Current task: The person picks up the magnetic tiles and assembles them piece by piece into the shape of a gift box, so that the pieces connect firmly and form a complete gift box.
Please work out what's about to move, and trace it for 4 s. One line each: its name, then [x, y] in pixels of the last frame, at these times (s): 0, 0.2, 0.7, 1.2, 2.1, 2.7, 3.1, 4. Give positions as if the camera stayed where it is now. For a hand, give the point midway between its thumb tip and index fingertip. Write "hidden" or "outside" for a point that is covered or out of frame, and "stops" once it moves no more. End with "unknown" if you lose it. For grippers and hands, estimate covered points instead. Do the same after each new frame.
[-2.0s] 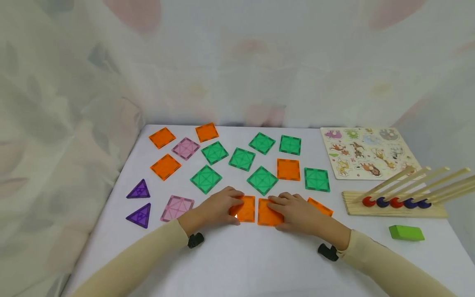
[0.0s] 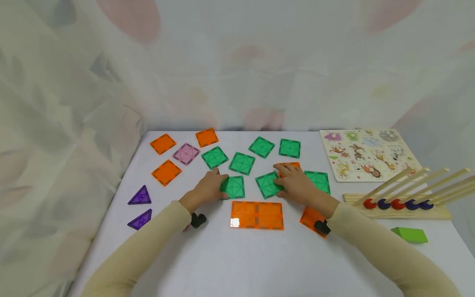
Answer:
green square magnetic tile: [233, 187] [236, 188] [242, 191] stops
orange square magnetic tile: [316, 219] [316, 219] [316, 219] [316, 219] [315, 218] [302, 212] [295, 215] [296, 215]
left hand: [223, 187] [226, 187] [233, 190] [236, 191] [208, 196] [173, 203] [173, 204] [176, 212]
right hand: [270, 190] [271, 190] [268, 192] [259, 194] [302, 219] [291, 217] [282, 219] [286, 175]

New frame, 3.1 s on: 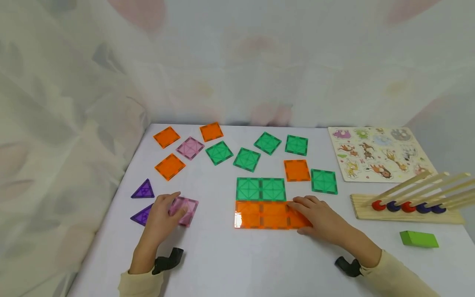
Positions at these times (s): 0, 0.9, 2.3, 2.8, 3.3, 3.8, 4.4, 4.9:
orange square magnetic tile: [297, 170] [296, 173] [298, 189] stops
green square magnetic tile: [324, 181] hidden [321, 188] [326, 196] [335, 211] [338, 214] [348, 218] [324, 225]
pink square magnetic tile: [183, 210] [184, 210] [184, 209] [184, 209] [185, 210] [196, 205] [225, 190] [225, 188]
left hand: [176, 201] [179, 208] [181, 208] [180, 209] [182, 210] [192, 206] [221, 189] [222, 191]
right hand: [287, 219] [292, 173] [310, 190] [309, 193] [320, 201] [325, 203] [331, 206] [309, 220]

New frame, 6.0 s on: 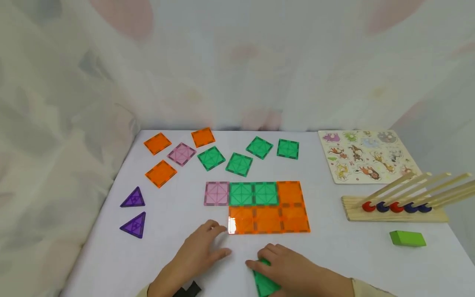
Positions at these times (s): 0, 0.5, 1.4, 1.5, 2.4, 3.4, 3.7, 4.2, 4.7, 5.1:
green square magnetic tile: [268, 278] [263, 277] [211, 223] [215, 219] stops
left hand: [224, 244] [256, 281] [200, 224] [204, 220] [211, 220] [211, 222] [212, 221] [215, 212] [229, 162] [212, 169]
right hand: [248, 283] [259, 241] [277, 246] [278, 247] [280, 211] [246, 221] [246, 221] [252, 198] [256, 149] [257, 153]

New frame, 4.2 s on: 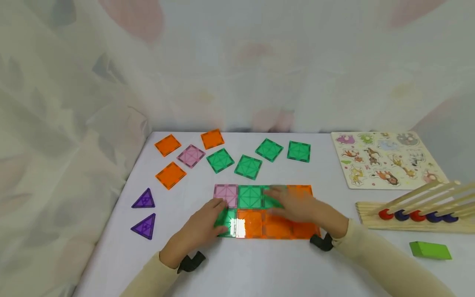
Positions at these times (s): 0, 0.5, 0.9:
left hand: [222, 215] [238, 164] [220, 171]
right hand: [260, 202] [265, 151] [266, 155]

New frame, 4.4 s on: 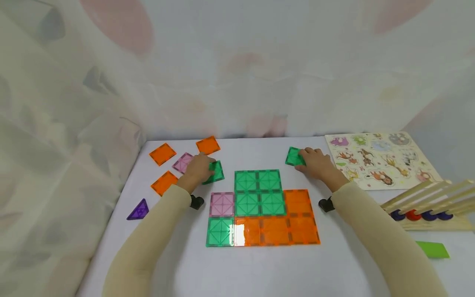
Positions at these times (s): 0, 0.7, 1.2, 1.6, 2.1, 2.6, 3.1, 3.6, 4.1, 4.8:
green square magnetic tile: [213, 172] [214, 172] [199, 188] [186, 222] [241, 270] [245, 269] [249, 263] stops
green square magnetic tile: [297, 157] [338, 206] [352, 285] [330, 285] [332, 285] [332, 284] [332, 284] [331, 284] [304, 276] [278, 262]
left hand: [209, 167] [207, 175] [192, 193] [180, 227] [236, 278] [240, 278] [241, 271] [230, 270] [206, 266] [208, 268]
right hand: [295, 160] [334, 211] [342, 296] outside [321, 296] [322, 295] [321, 295] [319, 296] [292, 291] [269, 276]

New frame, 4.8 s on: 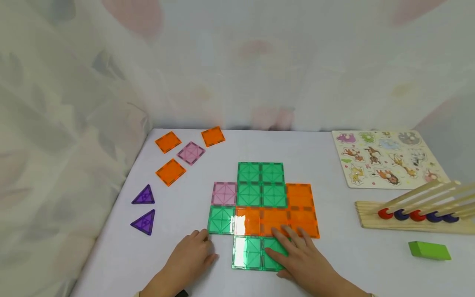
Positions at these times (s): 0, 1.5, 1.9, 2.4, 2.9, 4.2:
green square magnetic tile: [221, 220] [222, 219] [223, 217] [225, 217] [229, 217] [232, 220]
pink square magnetic tile: [224, 194] [225, 193] [226, 191] [229, 189] [231, 189] [236, 189]
left hand: [208, 255] [194, 202] [200, 201] [215, 202] [220, 201] [229, 202]
right hand: [267, 266] [310, 214] [308, 216] [268, 233] [259, 163] [247, 166]

